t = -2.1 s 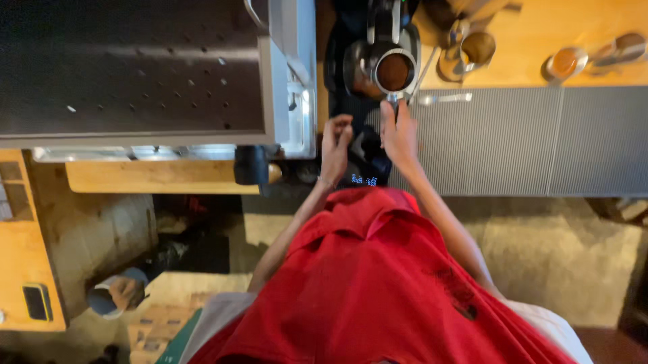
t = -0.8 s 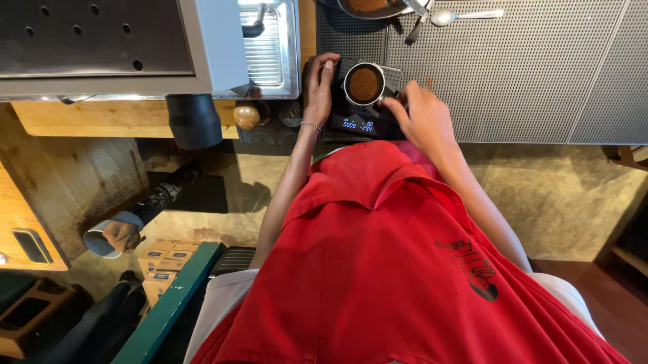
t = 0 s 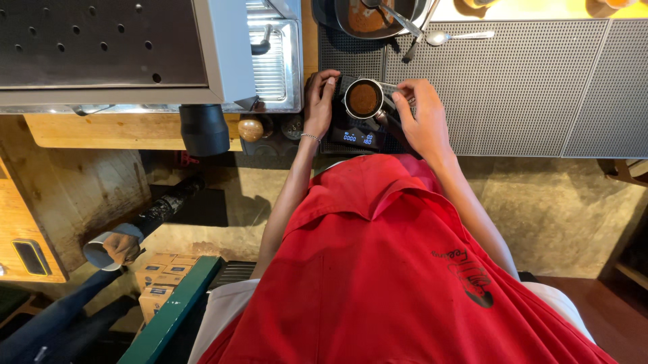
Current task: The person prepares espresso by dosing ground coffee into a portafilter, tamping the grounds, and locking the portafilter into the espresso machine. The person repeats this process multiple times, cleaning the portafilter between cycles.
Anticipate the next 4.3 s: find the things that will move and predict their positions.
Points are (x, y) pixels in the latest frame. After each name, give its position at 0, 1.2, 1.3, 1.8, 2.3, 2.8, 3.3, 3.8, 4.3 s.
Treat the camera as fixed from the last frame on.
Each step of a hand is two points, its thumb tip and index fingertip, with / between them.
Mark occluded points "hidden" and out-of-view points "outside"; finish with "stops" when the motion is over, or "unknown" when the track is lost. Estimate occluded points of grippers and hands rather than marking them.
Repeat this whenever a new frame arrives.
black-handled portafilter: (378, 112) (371, 115) (371, 117) (306, 159) (249, 185) (267, 178) (260, 183) (255, 179) (249, 182)
metal dosing ring: (363, 98) (359, 97) (361, 96) (312, 129) (254, 164) (259, 162) (251, 167) (305, 152) hidden
left hand: (330, 79)/(338, 74) (321, 123)/(325, 112) (317, 129)/(322, 119) (267, 169)/(275, 162) (256, 180)/(274, 183) (270, 182)/(283, 191) (264, 182)/(277, 194) (259, 182)/(273, 195) (251, 183)/(266, 197)
right hand: (396, 94)/(401, 87) (368, 132)/(388, 131) (369, 130)/(387, 135) (305, 171)/(311, 176) (253, 195)/(259, 202) (227, 189)/(235, 165) (244, 191)/(239, 163) (293, 172)/(296, 144) (278, 148)/(271, 121)

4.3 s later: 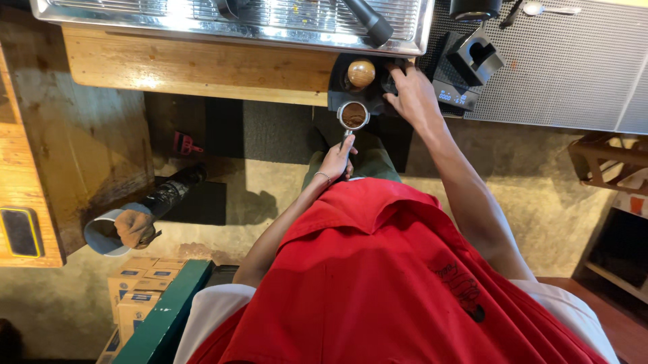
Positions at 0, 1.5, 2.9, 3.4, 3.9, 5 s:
round dark coffee distributor: (395, 78) (351, 114) (392, 79) stops
wooden-handled tamper: (360, 74) (360, 74) (356, 109) (351, 110) (346, 111) hidden
right hand: (386, 98)/(390, 66) (355, 134)/(345, 104) (359, 119)/(355, 90) (358, 124)/(349, 103) (355, 128)/(345, 110) (320, 102)/(334, 105)

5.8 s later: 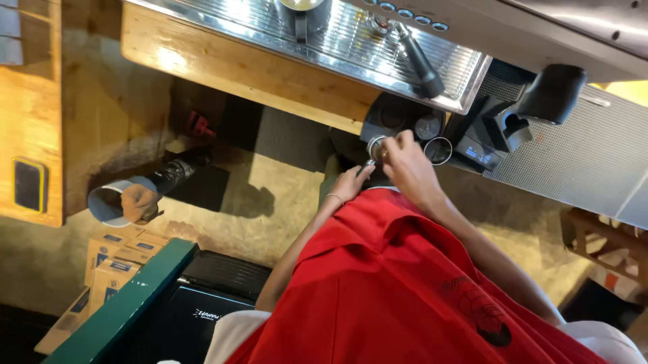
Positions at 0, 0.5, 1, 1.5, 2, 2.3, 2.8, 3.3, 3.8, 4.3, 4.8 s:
black-handled portafilter: (371, 163) (371, 166) (344, 180) (298, 143) (225, 80) (188, 9) outside outside outside stops
wooden-handled tamper: (382, 150) (393, 112) (397, 118) stops
small steel pitcher: (303, 14) (303, 14) (303, 14) (303, 14) (303, 14) (303, 14) (303, 14) (303, 14) (303, 14) (295, 19) outside
left hand: (373, 166)/(371, 178) (375, 180)/(367, 187) (347, 196)/(342, 212) (297, 161)/(288, 179) (198, 88)/(218, 117) (147, 52)/(189, 75) (193, 66)/(217, 76) (211, 68)/(227, 73) (236, 35)/(237, 13) (298, 37)/(287, 1) (254, 19)/outside
right hand: (388, 167)/(387, 146) (384, 128)/(384, 112) (372, 125)/(361, 124) (310, 157)/(289, 117) (193, 97)/(192, 84) (166, 17)/(163, 9) outside outside (261, 37)/(260, 34) (296, 41)/(316, 5) (265, 20)/outside

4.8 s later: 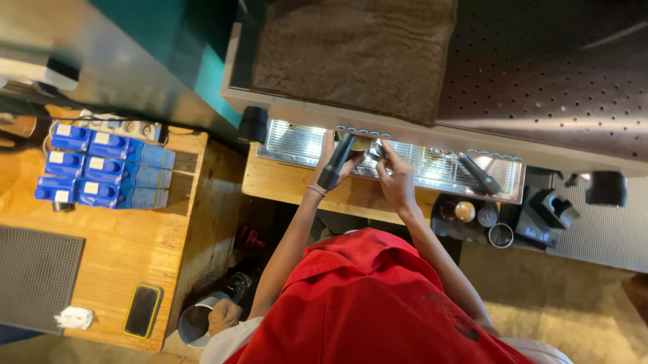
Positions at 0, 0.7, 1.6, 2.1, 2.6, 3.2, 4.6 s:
black-handled portafilter: (474, 170) (474, 170) (474, 170) (474, 170) (477, 168) (492, 192) (600, 218)
left hand: (362, 158)/(344, 128) (324, 138)/(327, 138) (311, 161)/(320, 165) (382, 198)/(388, 197) (430, 199)/(435, 197) (471, 213)/(476, 210) (515, 255)/(525, 238)
right hand: (382, 159)/(381, 136) (377, 175)/(385, 155) (372, 198)/(375, 184) (413, 204)/(417, 191) (466, 173)/(481, 165) (495, 207)/(505, 198) (601, 231)/(609, 227)

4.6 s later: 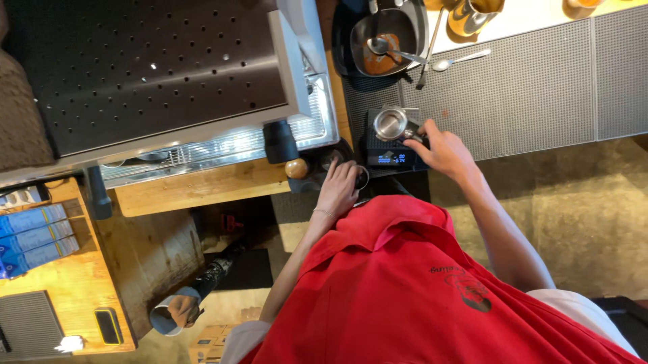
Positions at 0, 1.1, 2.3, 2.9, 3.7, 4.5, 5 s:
black-handled portafilter: (406, 130) (410, 133) (410, 133) (410, 133) (410, 126) (387, 5) (386, 4)
metal dosing ring: (357, 177) (393, 121) (393, 121) (393, 121) (394, 116) outside outside
left hand: (358, 193)/(359, 173) (396, 147)/(381, 110) (372, 161)/(371, 142) (372, 148)/(370, 131) (365, 138)/(366, 127) stops
right hand: (408, 146)/(423, 135) (411, 183)/(412, 162) (437, 144)/(432, 130) (448, 122)/(447, 107) (414, 139)/(430, 145) (384, 26)/(383, 37) (384, 27)/(383, 37)

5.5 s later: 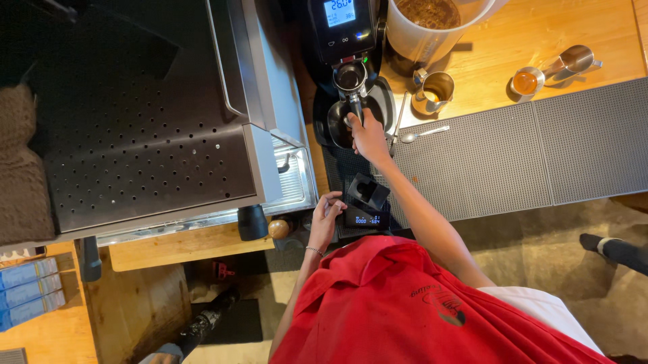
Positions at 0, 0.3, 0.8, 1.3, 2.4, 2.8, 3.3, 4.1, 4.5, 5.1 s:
wooden-handled tamper: (278, 229) (278, 229) (278, 229) (279, 230) (271, 241) (274, 246) (276, 244) (276, 248) (253, 267) outside
thin black cleaning brush: (399, 121) (399, 121) (400, 119) (400, 136) (338, 227) (329, 224) (324, 218) (321, 216) (287, 228) (170, 313)
left hand: (338, 204)/(340, 195) (340, 208)/(341, 199) (330, 220)/(332, 211) (297, 236)/(298, 228) (274, 238)/(264, 231) (268, 239)/(263, 237) (268, 239)/(265, 238) (264, 241)/(266, 242) (242, 263)/(244, 263) outside
right hand: (351, 117)/(351, 124) (354, 115)/(353, 117) (394, 140)/(400, 136) (396, 153)/(404, 142) (312, 244)/(318, 237) (310, 242)/(316, 235) (304, 239)/(309, 232) (301, 237)/(305, 229) (265, 257)/(267, 248) (154, 356)/(152, 349)

